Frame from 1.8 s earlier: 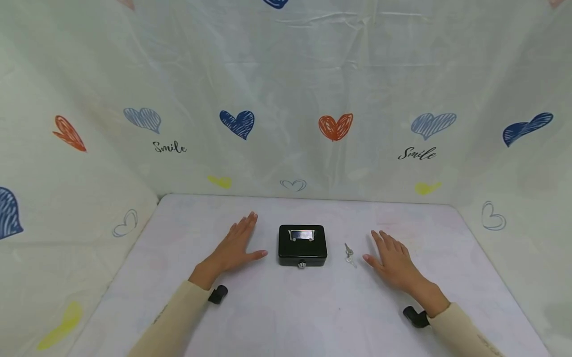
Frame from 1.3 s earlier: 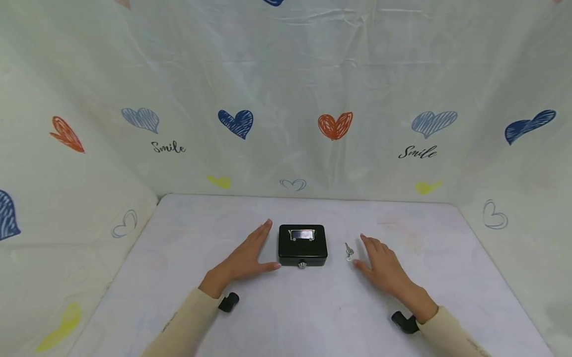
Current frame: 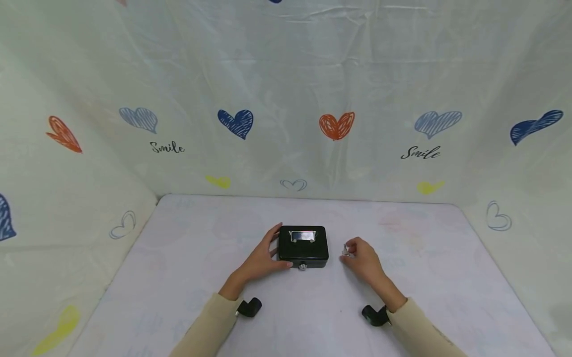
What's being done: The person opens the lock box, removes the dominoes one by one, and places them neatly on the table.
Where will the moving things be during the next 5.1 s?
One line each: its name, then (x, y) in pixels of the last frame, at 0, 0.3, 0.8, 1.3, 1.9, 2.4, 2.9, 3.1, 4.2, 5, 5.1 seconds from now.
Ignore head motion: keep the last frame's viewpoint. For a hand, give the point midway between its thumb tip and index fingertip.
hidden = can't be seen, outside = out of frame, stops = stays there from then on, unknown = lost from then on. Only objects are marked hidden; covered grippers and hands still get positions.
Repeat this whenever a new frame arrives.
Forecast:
small silver keys on a ring: (347, 252) (344, 252) (342, 251) (342, 255) (338, 257) (327, 262) (315, 265) (313, 266) (305, 268) stops
right hand: (344, 255) (344, 256) (343, 257) (342, 258) (338, 261) (324, 266) (314, 271) (311, 272) (306, 266) (304, 274) (305, 274)

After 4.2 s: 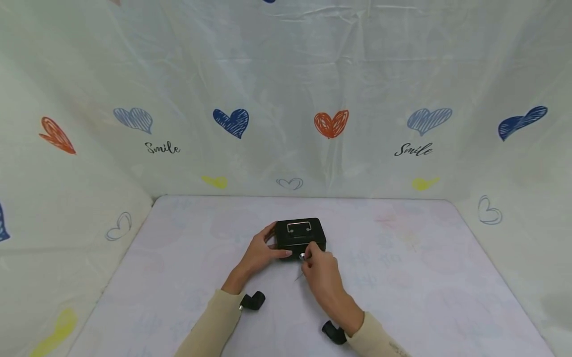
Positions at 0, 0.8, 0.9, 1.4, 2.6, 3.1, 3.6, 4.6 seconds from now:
right hand: (304, 263) (302, 271) (302, 271) (300, 273) stops

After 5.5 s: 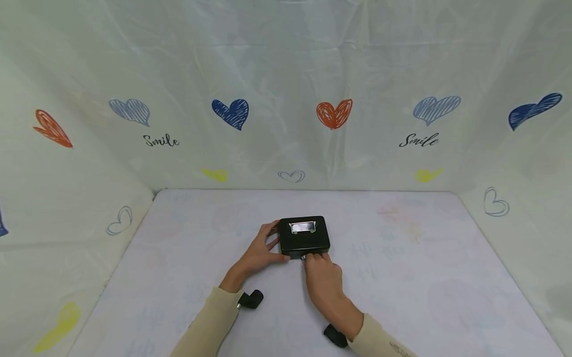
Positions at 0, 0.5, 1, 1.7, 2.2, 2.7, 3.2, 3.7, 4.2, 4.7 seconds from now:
right hand: (305, 267) (308, 266) (307, 268) (306, 271) (320, 256) (324, 239) (318, 238) stops

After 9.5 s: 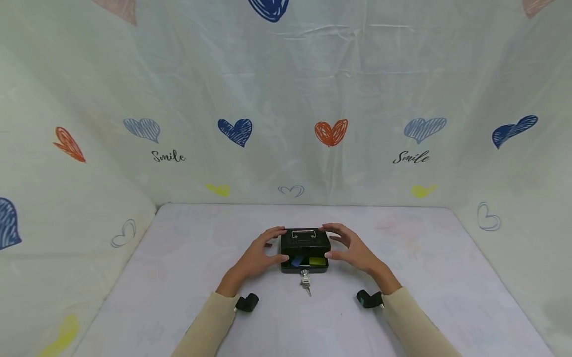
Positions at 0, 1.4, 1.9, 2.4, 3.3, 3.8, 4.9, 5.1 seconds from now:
left hand: (285, 246) (281, 231) (282, 229) (281, 224) (280, 221) (279, 219) stops
right hand: (322, 242) (319, 233) (321, 228) (323, 222) (323, 220) (322, 218) (323, 212) (323, 212)

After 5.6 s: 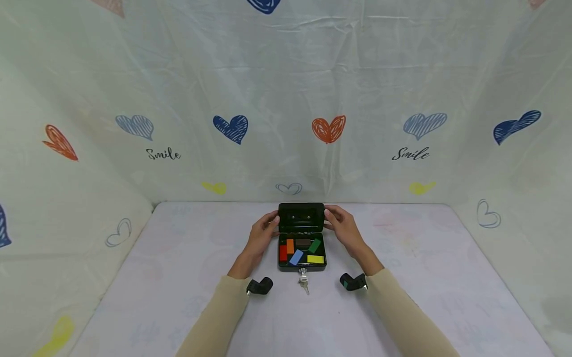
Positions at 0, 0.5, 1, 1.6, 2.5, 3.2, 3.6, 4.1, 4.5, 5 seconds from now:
left hand: (276, 216) (276, 228) (281, 246) (282, 254) stops
right hand: (322, 211) (325, 224) (324, 246) (319, 259) (314, 261) (310, 260) stops

